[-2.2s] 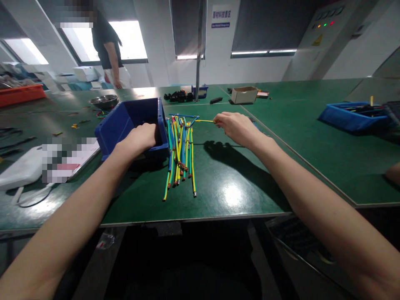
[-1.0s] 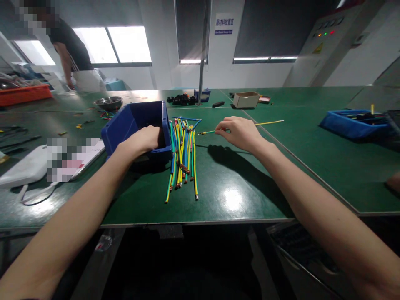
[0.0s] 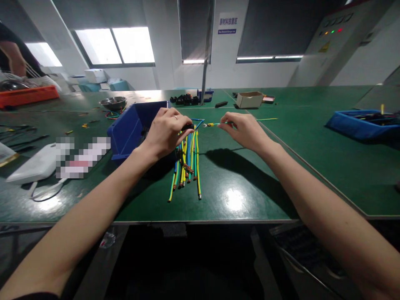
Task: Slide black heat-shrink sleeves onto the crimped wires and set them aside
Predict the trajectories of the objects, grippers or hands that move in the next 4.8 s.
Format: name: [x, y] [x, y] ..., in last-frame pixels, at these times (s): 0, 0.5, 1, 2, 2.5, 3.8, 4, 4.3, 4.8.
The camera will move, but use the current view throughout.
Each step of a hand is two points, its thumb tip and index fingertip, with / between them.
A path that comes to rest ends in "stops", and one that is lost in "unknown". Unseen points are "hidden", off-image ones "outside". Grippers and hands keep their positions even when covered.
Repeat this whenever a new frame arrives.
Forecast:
yellow-green crimped wire: [241, 122] [237, 124] [236, 125] [235, 134] [239, 130] [239, 131] [240, 131] [240, 132] [235, 128]
black heat-shrink sleeve: [189, 127] [191, 131] [192, 131] [198, 134] [201, 129] stops
left hand: [193, 131]/[191, 126] [192, 134]/[189, 133] [193, 136]/[189, 133] [198, 139]/[196, 133] [190, 130]/[191, 130] [194, 132]/[194, 133] [196, 134]/[193, 133] [198, 132]/[192, 132] [197, 132]/[192, 130]
right hand: [219, 126]/[221, 127] [214, 130]/[217, 131] [212, 131]/[214, 131] [207, 136]/[205, 136] [213, 132]/[213, 131] [209, 136]/[210, 133] [208, 134]/[212, 132] [206, 133]/[212, 134] [210, 129]/[219, 132]

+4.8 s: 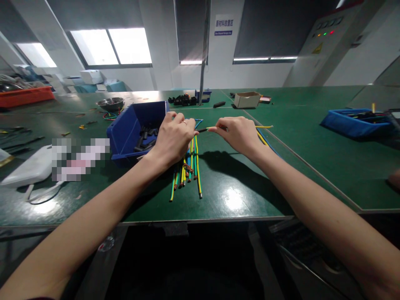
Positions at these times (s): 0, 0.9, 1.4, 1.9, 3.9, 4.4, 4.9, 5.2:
yellow-green crimped wire: [234, 127] [230, 120] [230, 120] [225, 113] [249, 105] [256, 123] [263, 117] [267, 139]
black heat-shrink sleeve: [202, 130] [198, 123] [197, 122] [197, 119] [227, 93] [232, 115] [261, 94] hidden
left hand: [197, 131]/[192, 129] [193, 124]/[186, 126] [191, 124]/[185, 125] [190, 125]/[187, 123] [161, 142]/[162, 137] stops
right hand: [209, 128]/[218, 131] [218, 117]/[232, 126] [219, 117]/[231, 125] [232, 110]/[228, 111] [240, 105]/[232, 95] [248, 121]/[245, 114] [260, 118]/[253, 112] [259, 129]/[257, 123]

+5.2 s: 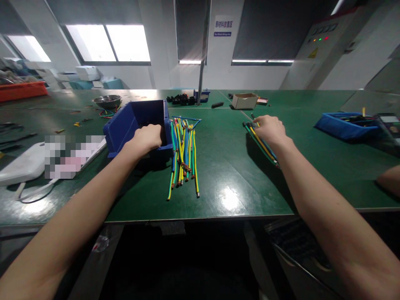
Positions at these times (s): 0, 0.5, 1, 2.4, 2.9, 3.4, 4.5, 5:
blue crimped wire: [192, 129] [192, 129] [192, 129] [192, 129] [191, 128] [202, 118] [249, 91] [235, 128]
left hand: [157, 142]/[159, 136] [157, 142]/[158, 136] [155, 140]/[155, 138] [156, 131]/[158, 130] [158, 139]/[160, 134] [158, 138]/[159, 134] [159, 118]/[154, 110] [198, 131]/[201, 126]
right hand: [256, 130]/[254, 123] [251, 137]/[251, 131] [251, 130]/[250, 123] [196, 135]/[194, 130] [199, 124]/[199, 128] [217, 119]/[217, 119] [239, 96]/[237, 96] [221, 123]/[216, 124]

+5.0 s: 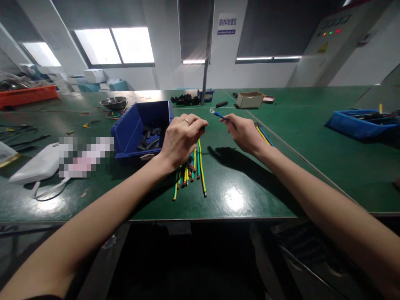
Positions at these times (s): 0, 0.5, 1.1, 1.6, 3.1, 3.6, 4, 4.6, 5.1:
blue crimped wire: [241, 127] [238, 133] [238, 135] [241, 141] stops
black heat-shrink sleeve: [202, 127] [199, 131] [201, 133] [208, 133] [208, 136] stops
left hand: [203, 131]/[206, 126] [204, 134]/[204, 131] [206, 137]/[205, 132] [210, 140]/[207, 124] [198, 136]/[201, 136] [198, 136]/[201, 136] [201, 139]/[201, 140] stops
right hand: [226, 122]/[221, 124] [221, 127]/[226, 134] [219, 132]/[221, 138] [215, 135]/[218, 140] [214, 141]/[213, 139] [212, 140]/[215, 139] [213, 141]/[214, 136] [213, 142]/[209, 136] [213, 139]/[210, 135]

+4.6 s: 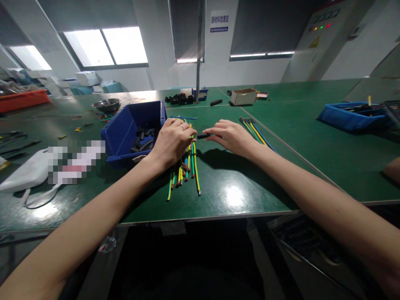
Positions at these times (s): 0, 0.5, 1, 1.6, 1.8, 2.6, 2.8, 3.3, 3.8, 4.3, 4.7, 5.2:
blue crimped wire: [236, 140] [236, 140] [236, 145] [237, 139] [254, 143] [274, 135] [271, 137] [270, 143] [271, 145] stops
black heat-shrink sleeve: [202, 136] [202, 136] [201, 138] [205, 123] [223, 129] [254, 108] [251, 116] [252, 119] [251, 120] [253, 121] [253, 120] [254, 118]
left hand: [195, 139]/[194, 138] [193, 137]/[193, 139] [190, 137]/[193, 140] [184, 122]/[186, 111] [154, 113]/[154, 110] [163, 143]/[163, 146] [162, 142]/[162, 147] [158, 141]/[158, 142] [154, 141]/[157, 139] [157, 141]/[158, 140] stops
right hand: [206, 140]/[203, 135] [206, 138]/[203, 133] [204, 142]/[202, 140] [216, 130]/[218, 133] [230, 131]/[233, 135] [262, 119]/[256, 115] [258, 120]/[255, 117] [247, 132]/[247, 127] [253, 128]/[250, 127] [246, 129]/[253, 131] [257, 124]/[258, 128] [260, 125]/[258, 129]

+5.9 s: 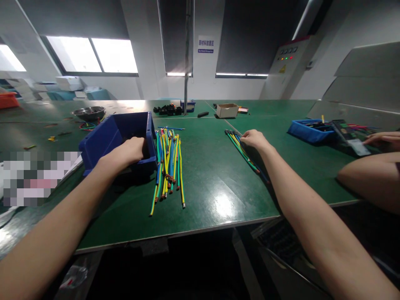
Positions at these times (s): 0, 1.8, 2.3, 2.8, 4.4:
yellow-green crimped wire: [181, 172] [200, 159] [201, 160] [201, 160] [212, 160]
left hand: [149, 153]/[148, 154] [141, 148]/[141, 146] [142, 150]/[142, 145] [138, 147]/[142, 146] [141, 149]/[143, 145]
right hand: [243, 141]/[241, 141] [195, 150]/[196, 149] [199, 149]/[203, 151] [199, 149]/[203, 151] [204, 148]/[200, 141]

